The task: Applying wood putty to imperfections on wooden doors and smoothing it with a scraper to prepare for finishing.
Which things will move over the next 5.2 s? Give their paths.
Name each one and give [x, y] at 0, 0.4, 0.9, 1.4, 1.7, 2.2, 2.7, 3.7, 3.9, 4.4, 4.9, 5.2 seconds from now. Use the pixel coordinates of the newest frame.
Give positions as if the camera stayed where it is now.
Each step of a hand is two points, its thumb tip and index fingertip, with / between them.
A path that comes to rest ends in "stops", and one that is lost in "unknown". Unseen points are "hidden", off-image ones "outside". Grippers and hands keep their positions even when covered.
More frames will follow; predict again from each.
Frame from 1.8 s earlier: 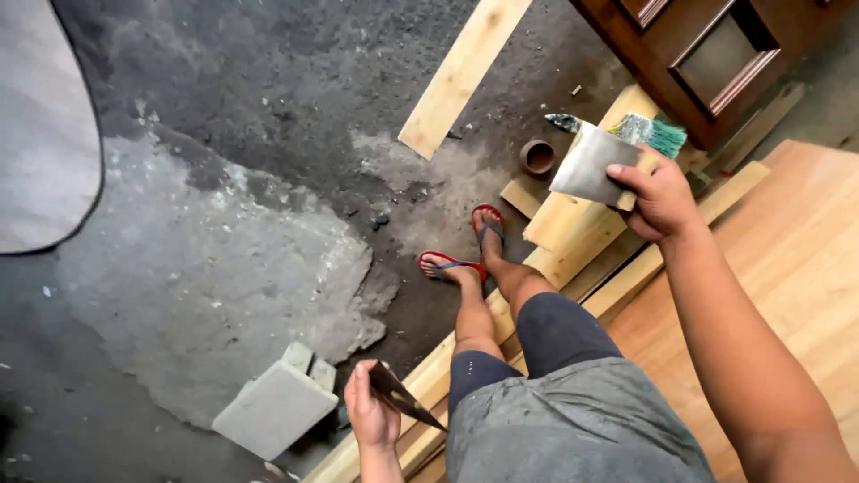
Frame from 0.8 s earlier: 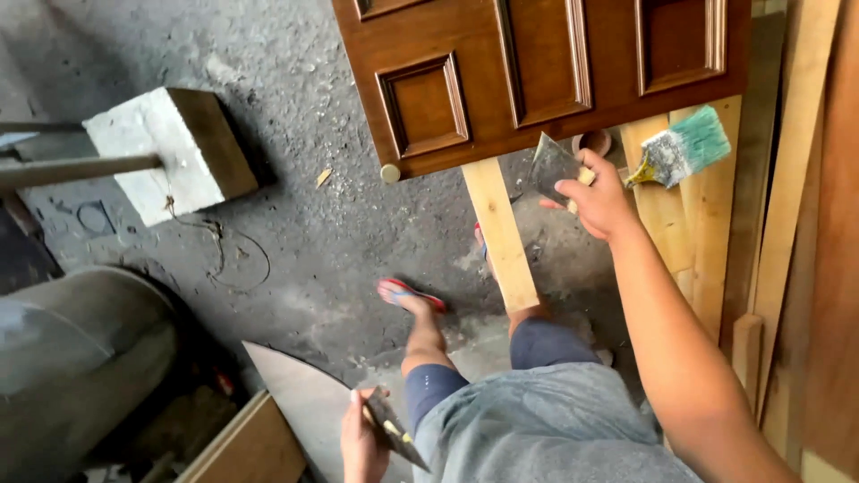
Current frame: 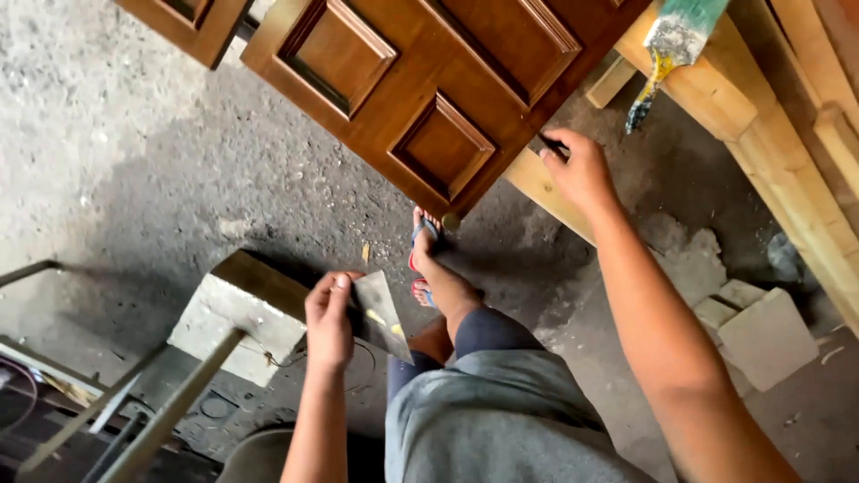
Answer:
wide metal scraper with putty dabs: [377, 315] [388, 314] [355, 303] [371, 291] [367, 286] [372, 286] [377, 291] [430, 372] [446, 396] [524, 304] [582, 272] [587, 268]
small metal scraper with wooden grip: [553, 146] [532, 140] [527, 151] [529, 150] [528, 140] [523, 147] [537, 164] [562, 290] [562, 264] [739, 221] [747, 180] [722, 184]
left hand: [347, 276]/[364, 279] [370, 267]/[381, 282] [347, 261]/[351, 281] [367, 250]/[376, 268] [365, 242]/[377, 260] [371, 245]/[384, 261] [378, 250]/[389, 265] [421, 332]/[425, 345] [435, 353]/[435, 372] [498, 265]/[505, 288] [554, 235]/[554, 261] [558, 229]/[559, 254]
right hand: [544, 154]/[546, 132] [541, 159]/[537, 128] [522, 172]/[526, 140] [541, 172]/[532, 136] [533, 160]/[534, 125] [515, 172]/[524, 134] [539, 184]/[538, 153] [569, 306]/[557, 275] [589, 287]/[575, 254] [732, 223]/[728, 202] [740, 185]/[731, 166] [719, 190]/[703, 171]

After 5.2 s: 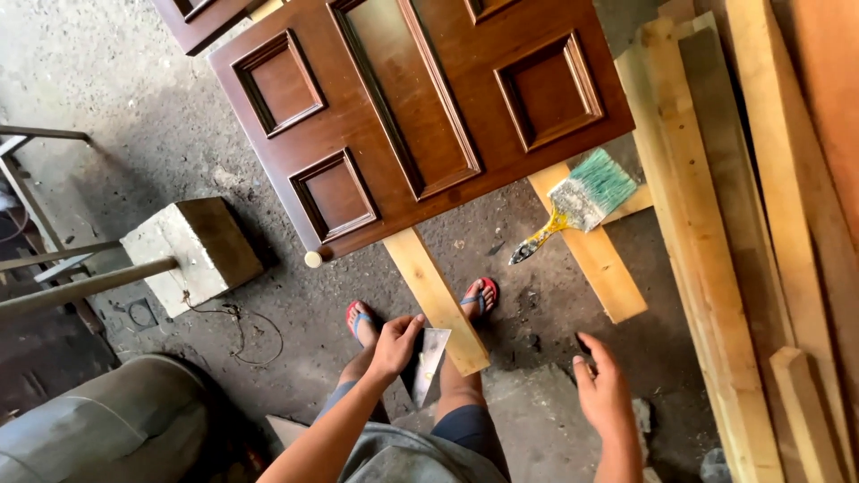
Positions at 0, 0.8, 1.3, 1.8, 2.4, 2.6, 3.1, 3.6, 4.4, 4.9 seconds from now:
wide metal scraper with putty dabs: [427, 362] [409, 336] [377, 308] [357, 316] [253, 322] [190, 303] [151, 192] outside [57, 11] [169, 104]
small metal scraper with wooden grip: [587, 354] [565, 344] [556, 306] [565, 281] [417, 257] [333, 243] [329, 155] outside outside outside
left hand: [423, 313]/[410, 336] [399, 288]/[389, 315] [359, 256]/[354, 289] [339, 261]/[339, 292] [238, 273]/[244, 298] [173, 254]/[188, 275] [137, 139]/[133, 168] outside [64, 37]/outside [164, 118]/[174, 87]
right hand: [579, 358]/[580, 334] [563, 357]/[562, 328] [559, 326]/[562, 301] [566, 293]/[576, 269] [417, 265]/[430, 244] [334, 251]/[345, 242] [330, 161]/[338, 159] outside outside outside

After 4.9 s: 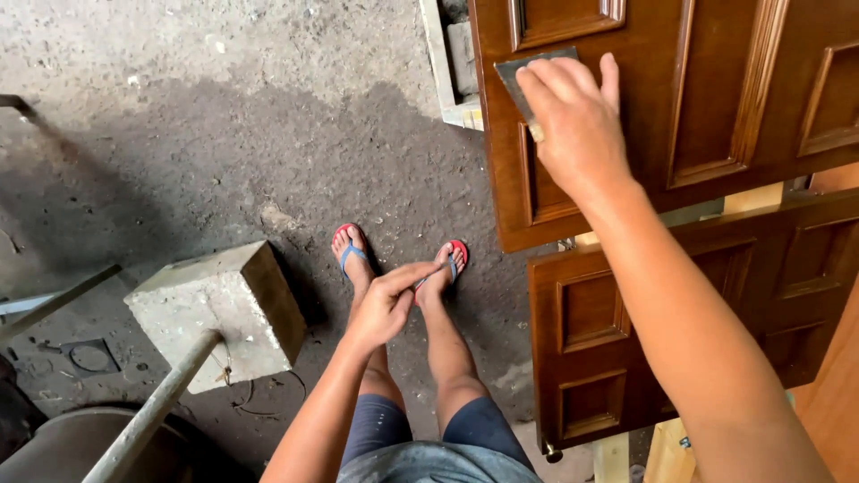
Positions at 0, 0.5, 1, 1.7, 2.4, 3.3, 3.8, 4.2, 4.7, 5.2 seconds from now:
wide metal scraper with putty dabs: [419, 279] [420, 287] [423, 289] [431, 292] [428, 290] [420, 285] [419, 231] [430, 243] hidden outside
small metal scraper with wooden grip: [532, 86] [533, 75] [539, 73] [531, 88] [531, 104] [517, 102] [649, 84] outside [266, 70] outside
left hand: [402, 291]/[436, 265] [398, 301]/[436, 277] [400, 302]/[438, 278] [408, 312]/[439, 288] [407, 304]/[433, 280] [396, 305]/[425, 279] [396, 258]/[397, 228] [366, 229]/[388, 190] unknown
right hand: [557, 116]/[524, 71] [555, 111]/[521, 76] [566, 105]/[532, 64] [550, 118]/[518, 82] [552, 115]/[525, 90] [530, 138]/[503, 91] [663, 140]/[634, 81] unknown

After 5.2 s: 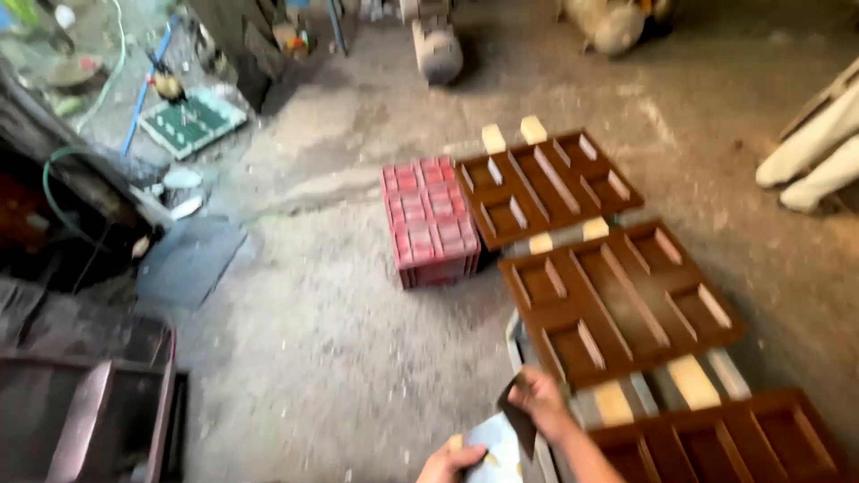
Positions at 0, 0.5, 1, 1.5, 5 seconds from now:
wide metal scraper with putty dabs: [494, 452] [348, 309] [271, 202] [290, 113] outside
small metal scraper with wooden grip: [518, 411] [440, 313] [460, 333] [424, 222] hidden
left hand: [481, 443]/[493, 438] [313, 290]/[355, 291] [249, 177]/[271, 198] [275, 94]/[287, 112] outside
right hand: [512, 396]/[519, 396] [444, 304]/[460, 301] [457, 321]/[465, 324] [421, 224]/[423, 225] unknown

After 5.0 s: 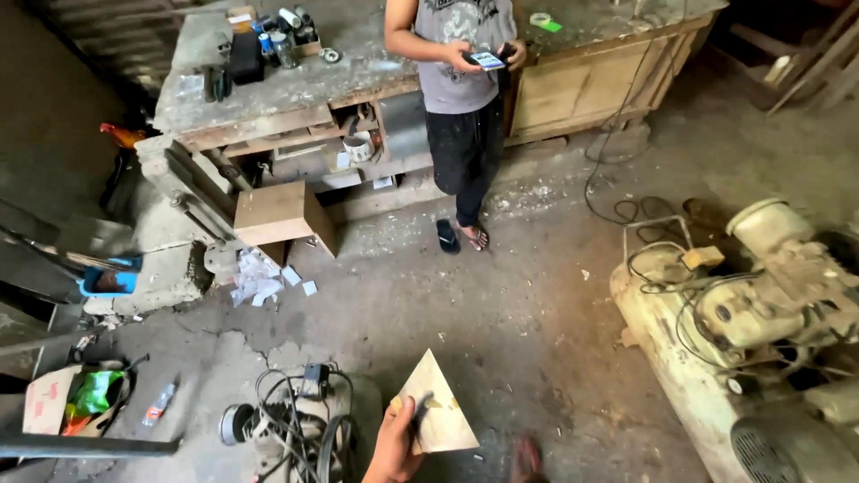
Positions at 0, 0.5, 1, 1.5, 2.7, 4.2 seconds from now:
wide metal scraper with putty dabs: [434, 408] [399, 303] [365, 212] [388, 176] [420, 150] [620, 250]
small metal scraper with wooden grip: hidden hidden [558, 342] [539, 322] [430, 337] [490, 429]
left hand: [412, 399]/[432, 389] [389, 309]/[387, 295] [348, 204]/[360, 209] [373, 163]/[385, 169] [420, 138]/[427, 151] [617, 238]/[626, 252]

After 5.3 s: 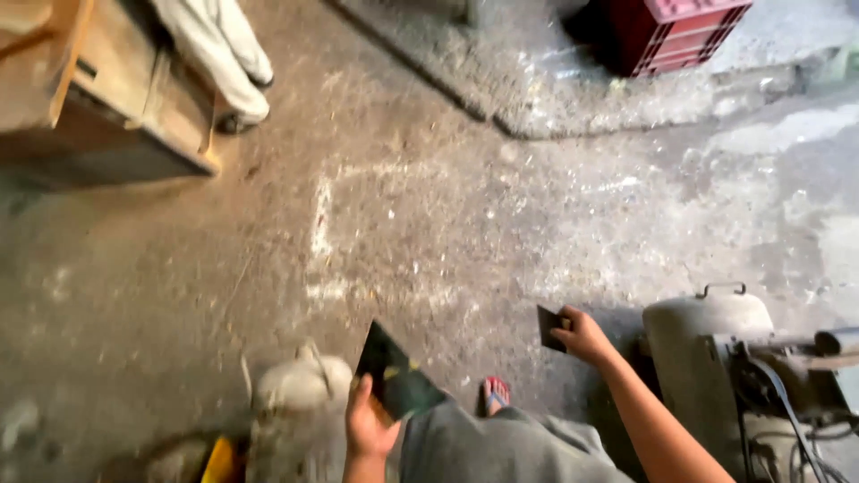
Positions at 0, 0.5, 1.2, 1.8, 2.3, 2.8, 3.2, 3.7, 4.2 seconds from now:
wide metal scraper with putty dabs: [393, 376] [337, 199] [333, 21] outside outside outside outside outside outside
small metal scraper with wooden grip: [553, 329] [556, 278] [522, 148] [465, 62] [453, 33] outside outside outside outside
left hand: [367, 376]/[382, 351] [313, 191]/[331, 184] [310, 7]/[332, 12] outside outside outside outside outside outside
right hand: [553, 331]/[561, 329] [552, 271]/[558, 273] [517, 147]/[524, 152] [463, 60]/[467, 66] [453, 29]/[455, 37] outside outside outside outside

